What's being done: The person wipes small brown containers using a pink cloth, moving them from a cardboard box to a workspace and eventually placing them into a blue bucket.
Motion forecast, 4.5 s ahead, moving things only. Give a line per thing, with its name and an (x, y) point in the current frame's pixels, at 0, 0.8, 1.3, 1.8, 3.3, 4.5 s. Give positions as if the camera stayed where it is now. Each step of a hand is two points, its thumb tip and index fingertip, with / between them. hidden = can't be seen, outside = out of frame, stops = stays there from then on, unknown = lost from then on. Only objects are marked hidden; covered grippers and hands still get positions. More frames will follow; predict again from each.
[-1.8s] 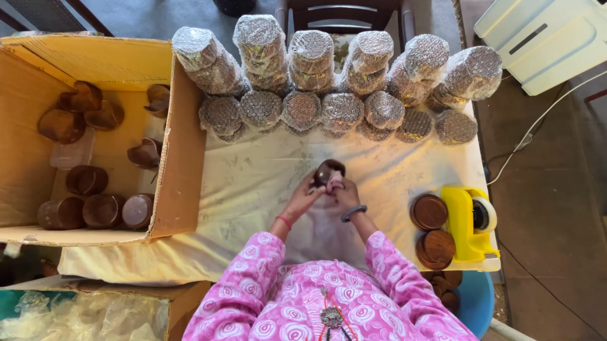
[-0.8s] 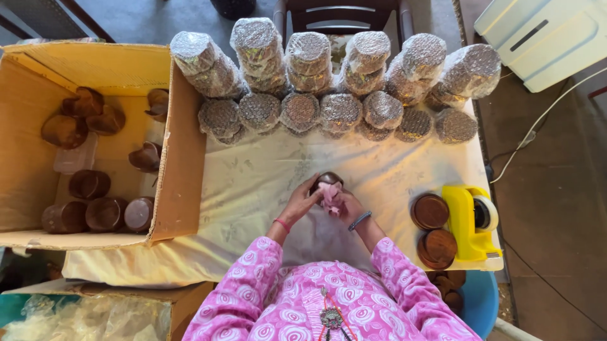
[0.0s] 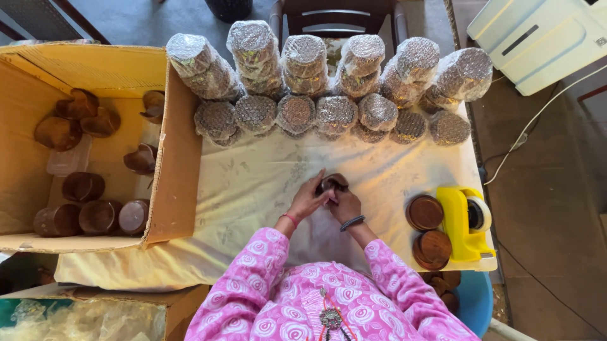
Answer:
pink cloth: (330, 196) (325, 200) (331, 195) (339, 185) (324, 202) (326, 202)
left hand: (331, 194)/(324, 167) (328, 190)/(327, 171) (327, 196)/(323, 174) (329, 201)/(321, 168) (322, 193)/(318, 171) (323, 208)/(322, 169)
right hand: (328, 200)/(331, 196) (324, 203)/(327, 191) (331, 195)/(336, 183) (330, 198)/(332, 183) (319, 199)/(317, 199) (325, 200)/(321, 193)

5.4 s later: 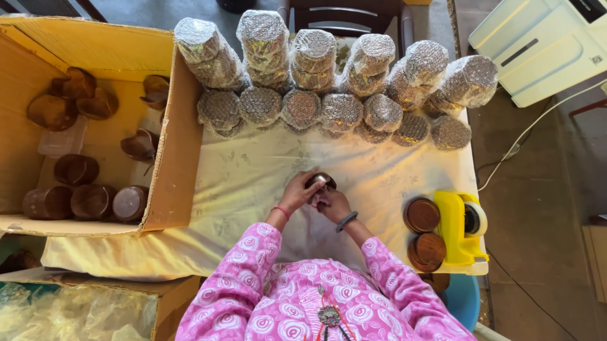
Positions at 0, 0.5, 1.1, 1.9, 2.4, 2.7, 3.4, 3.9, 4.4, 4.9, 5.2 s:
small brown wooden container: (322, 182) (327, 185) (331, 182) (327, 184) (330, 185) (331, 187) (306, 188) (308, 183) (315, 176) (315, 184) (312, 171)
pink cloth: (320, 199) (327, 205) (333, 197) (329, 201) (328, 203) (329, 206) (356, 196) (353, 202) (327, 179) (321, 165) (314, 183)
left hand: (323, 183)/(318, 168) (326, 195)/(319, 172) (337, 188)/(329, 170) (332, 188)/(323, 172) (337, 191)/(327, 173) (338, 193)/(330, 174) (289, 180)/(286, 175) (318, 199)/(316, 197) (316, 192)/(321, 187) (313, 192)/(316, 186) (307, 181)/(312, 179)
right hand: (317, 205)/(315, 200) (325, 199)/(322, 196) (331, 201)/(330, 188) (326, 208)/(319, 204) (335, 203)/(332, 195) (323, 209)/(328, 207) (362, 206)/(366, 196) (360, 209)/(359, 196) (323, 196)/(321, 178) (320, 172)/(321, 167) (312, 200)/(311, 188)

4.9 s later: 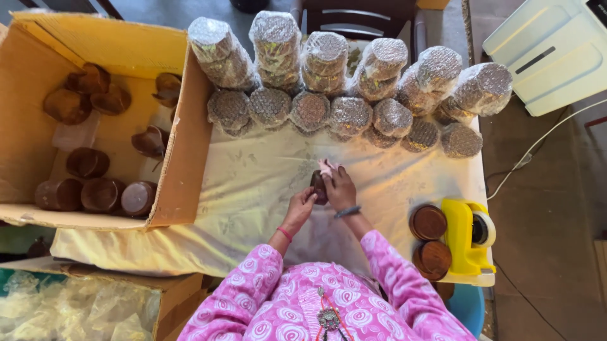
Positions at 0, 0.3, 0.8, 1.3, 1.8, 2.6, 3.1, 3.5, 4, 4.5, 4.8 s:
small brown wooden container: (320, 187) (316, 174) (317, 197) (324, 184) (316, 197) (310, 182) (318, 187) stops
pink cloth: (326, 168) (318, 186) (320, 177) (355, 179) (320, 173) (320, 175) (351, 179) (354, 181) (348, 182) (374, 187) (372, 186)
left hand: (316, 194)/(320, 189) (311, 184)/(317, 181) (315, 216)/(319, 206) (328, 203)/(326, 191) (325, 209)/(324, 201) (321, 205)/(326, 196) (323, 209)/(324, 197) stops
right hand: (325, 175)/(326, 170) (315, 203)/(315, 191) (323, 178)/(322, 178) (368, 165)/(365, 167) (321, 182)/(320, 172) (327, 180)/(328, 175) (366, 174)/(366, 166) (373, 186)/(384, 175) (356, 187)/(372, 170) (394, 197)/(394, 189) (384, 204)/(383, 185)

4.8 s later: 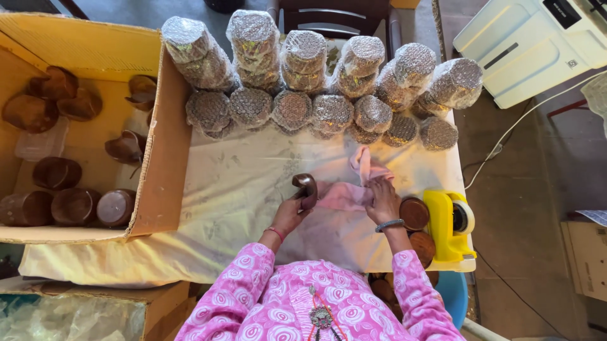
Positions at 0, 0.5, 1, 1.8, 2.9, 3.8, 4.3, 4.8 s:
pink cloth: (358, 184) (359, 182) (337, 205) (365, 203) (344, 211) (361, 187) (349, 193) (343, 190)
right hand: (370, 201)/(368, 183) (355, 205)/(357, 201) (338, 254)/(338, 242) (409, 164)/(404, 161) (362, 218)/(351, 207) (387, 175)/(393, 169) (360, 189)/(362, 188) (343, 201)/(344, 181)

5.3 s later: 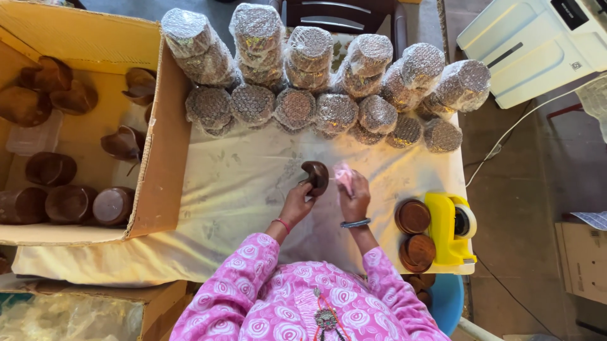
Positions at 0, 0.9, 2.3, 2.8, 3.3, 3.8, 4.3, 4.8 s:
small brown wooden container: (316, 177) (315, 195) (306, 200) (312, 179) (311, 188) (305, 179) (307, 196) (307, 181)
pink cloth: (343, 176) (301, 175) (316, 189) (329, 179) (311, 162) (314, 183) (318, 197) (314, 181)
left hand: (316, 197)/(314, 189) (318, 212)/(322, 203) (305, 209)/(311, 197) (318, 190)/(318, 185) (315, 200)/(315, 199) (313, 191)/(313, 189) (319, 214)/(318, 207) (310, 200)/(311, 197)
right hand: (340, 181)/(348, 171) (297, 169)/(303, 168) (312, 194)/(318, 182) (327, 189)/(332, 172) (307, 164)/(312, 167) (312, 193)/(318, 173) (314, 197)/(318, 189) (312, 190)/(317, 170)

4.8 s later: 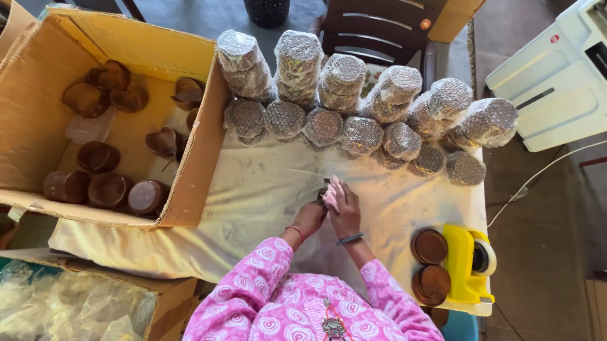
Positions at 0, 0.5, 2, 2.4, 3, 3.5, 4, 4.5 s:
small brown wooden container: (323, 194) (325, 199) (319, 198) (317, 210) (321, 216) (326, 212) (327, 204) (321, 192)
pink cloth: (332, 193) (322, 174) (328, 200) (324, 195) (326, 201) (326, 190) (323, 179) (329, 208)
left hand: (325, 213)/(326, 211) (317, 214)/(325, 211) (325, 216)/(326, 207) (325, 227)/(323, 221) (330, 232)/(330, 224) (335, 219)/(335, 212) (334, 218)/(331, 211) (316, 214)/(317, 209)
right hand: (329, 202)/(336, 182) (319, 175)/(324, 181) (330, 200)/(333, 190) (323, 194)/(326, 187) (325, 201)/(328, 193) (327, 186)/(329, 178) (321, 173)/(321, 182) (331, 187)/(335, 197)

